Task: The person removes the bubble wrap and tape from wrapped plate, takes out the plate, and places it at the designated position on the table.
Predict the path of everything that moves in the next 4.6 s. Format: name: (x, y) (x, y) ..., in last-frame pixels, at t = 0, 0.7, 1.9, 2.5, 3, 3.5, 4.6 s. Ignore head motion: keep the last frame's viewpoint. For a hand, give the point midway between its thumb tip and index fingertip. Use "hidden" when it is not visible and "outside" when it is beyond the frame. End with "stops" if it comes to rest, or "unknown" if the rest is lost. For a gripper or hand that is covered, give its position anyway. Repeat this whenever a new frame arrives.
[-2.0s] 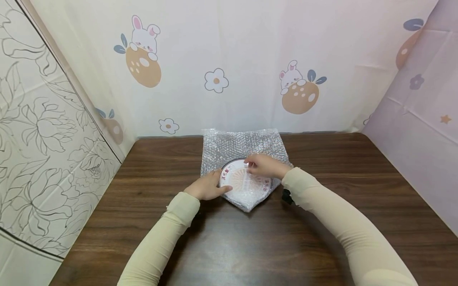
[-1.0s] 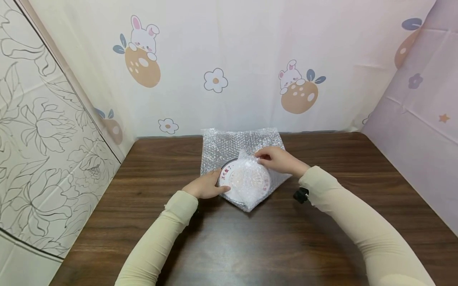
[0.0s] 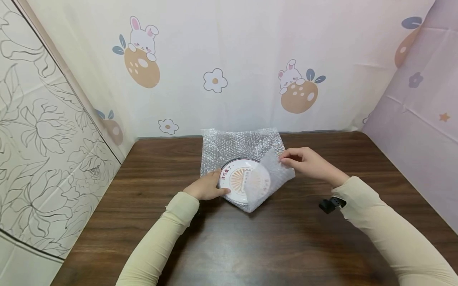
clear bubble wrap sheet: (246, 169) (247, 170) (248, 173) (249, 176) stops
right hand: (288, 163) (298, 173) (290, 200) (290, 207) (290, 208) (289, 206) (282, 166)

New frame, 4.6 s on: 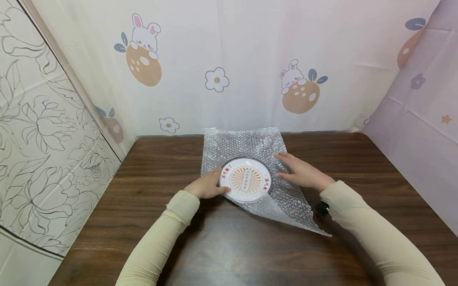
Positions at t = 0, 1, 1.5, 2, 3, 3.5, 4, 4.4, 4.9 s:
right hand: (283, 166) (277, 178) (276, 178) unknown

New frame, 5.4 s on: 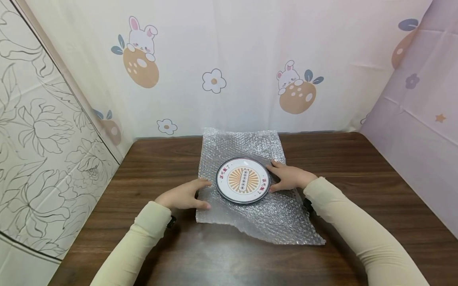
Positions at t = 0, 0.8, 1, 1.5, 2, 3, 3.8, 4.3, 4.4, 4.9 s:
white plate with orange sunburst: (243, 180) (243, 180) (243, 180) (243, 180) (243, 180) (243, 180) (243, 180) (245, 179) (246, 178) (257, 169)
left hand: (218, 196) (224, 201) (225, 203) (225, 197) (225, 196) unknown

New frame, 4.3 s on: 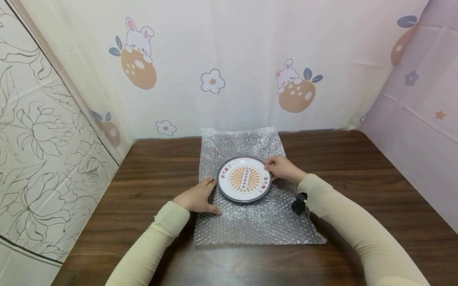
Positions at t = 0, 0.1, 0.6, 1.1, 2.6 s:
white plate with orange sunburst: (245, 179) (245, 178) (256, 168) (274, 160) hidden
right hand: (271, 169) (273, 168) (285, 159) (305, 154) unknown

